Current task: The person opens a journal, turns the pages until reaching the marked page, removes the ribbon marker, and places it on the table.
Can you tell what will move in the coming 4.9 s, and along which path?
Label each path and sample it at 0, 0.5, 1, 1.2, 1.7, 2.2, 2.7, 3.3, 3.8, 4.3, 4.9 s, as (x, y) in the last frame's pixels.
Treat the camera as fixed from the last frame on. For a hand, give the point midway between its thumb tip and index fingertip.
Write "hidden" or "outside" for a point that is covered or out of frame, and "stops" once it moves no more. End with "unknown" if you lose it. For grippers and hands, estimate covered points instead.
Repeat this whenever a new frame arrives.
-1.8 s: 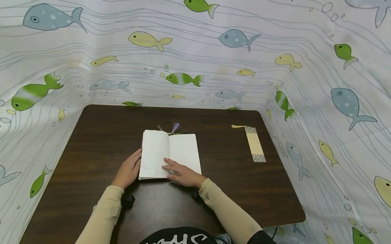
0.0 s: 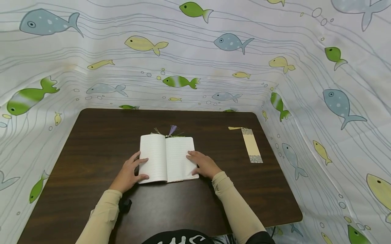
right hand: (185, 166) (184, 162) (186, 155) (188, 154) (189, 153) (189, 153) (190, 149) (167, 167) (162, 177) (159, 176) (166, 172)

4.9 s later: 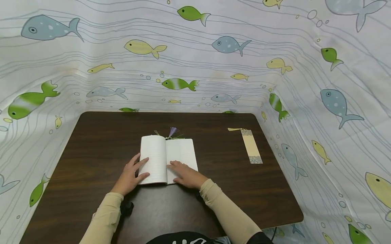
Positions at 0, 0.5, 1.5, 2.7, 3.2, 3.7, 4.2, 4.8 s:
right hand: (166, 174) (181, 171) (186, 169) (185, 166) (185, 166) (186, 163) (186, 162) (186, 159)

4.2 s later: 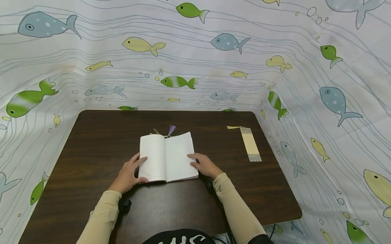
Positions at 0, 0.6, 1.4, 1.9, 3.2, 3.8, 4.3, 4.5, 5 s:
pale green tasseled bookmark: hidden hidden hidden (175, 156) (175, 156) (173, 158) (174, 158) (184, 156) (218, 150)
right hand: (185, 160) (185, 158) (185, 148) (168, 160) (161, 170) (173, 160) (173, 162) (182, 159) (218, 152)

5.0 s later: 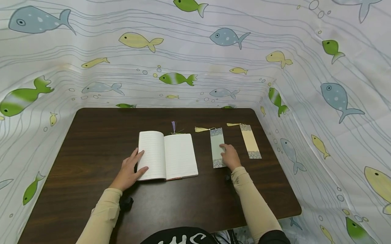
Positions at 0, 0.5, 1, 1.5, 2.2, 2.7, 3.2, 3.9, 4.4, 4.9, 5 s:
pale green tasseled bookmark: (218, 148) (232, 145) (231, 145) (231, 145) stops
right hand: (217, 150) (234, 148) (233, 150) (229, 150) (231, 150) (218, 147) (185, 164) (183, 164) (184, 154) (162, 166) (159, 170)

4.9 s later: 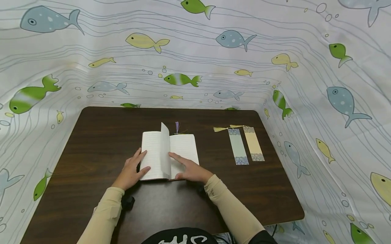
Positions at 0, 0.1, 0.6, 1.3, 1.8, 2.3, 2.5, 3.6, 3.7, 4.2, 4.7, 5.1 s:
right hand: (166, 167) (162, 170) (158, 177) (182, 167) (186, 166) (186, 164) (186, 163) (186, 158) (185, 157) (180, 155) (187, 149) (189, 148)

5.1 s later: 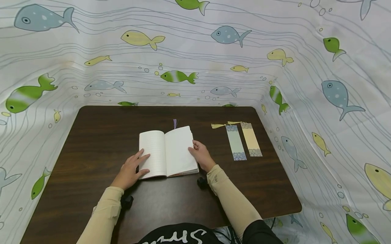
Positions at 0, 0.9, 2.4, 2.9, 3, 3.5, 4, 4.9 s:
right hand: (186, 145) (166, 155) (185, 162) (187, 160) (186, 160) (188, 162) (187, 160) (188, 148)

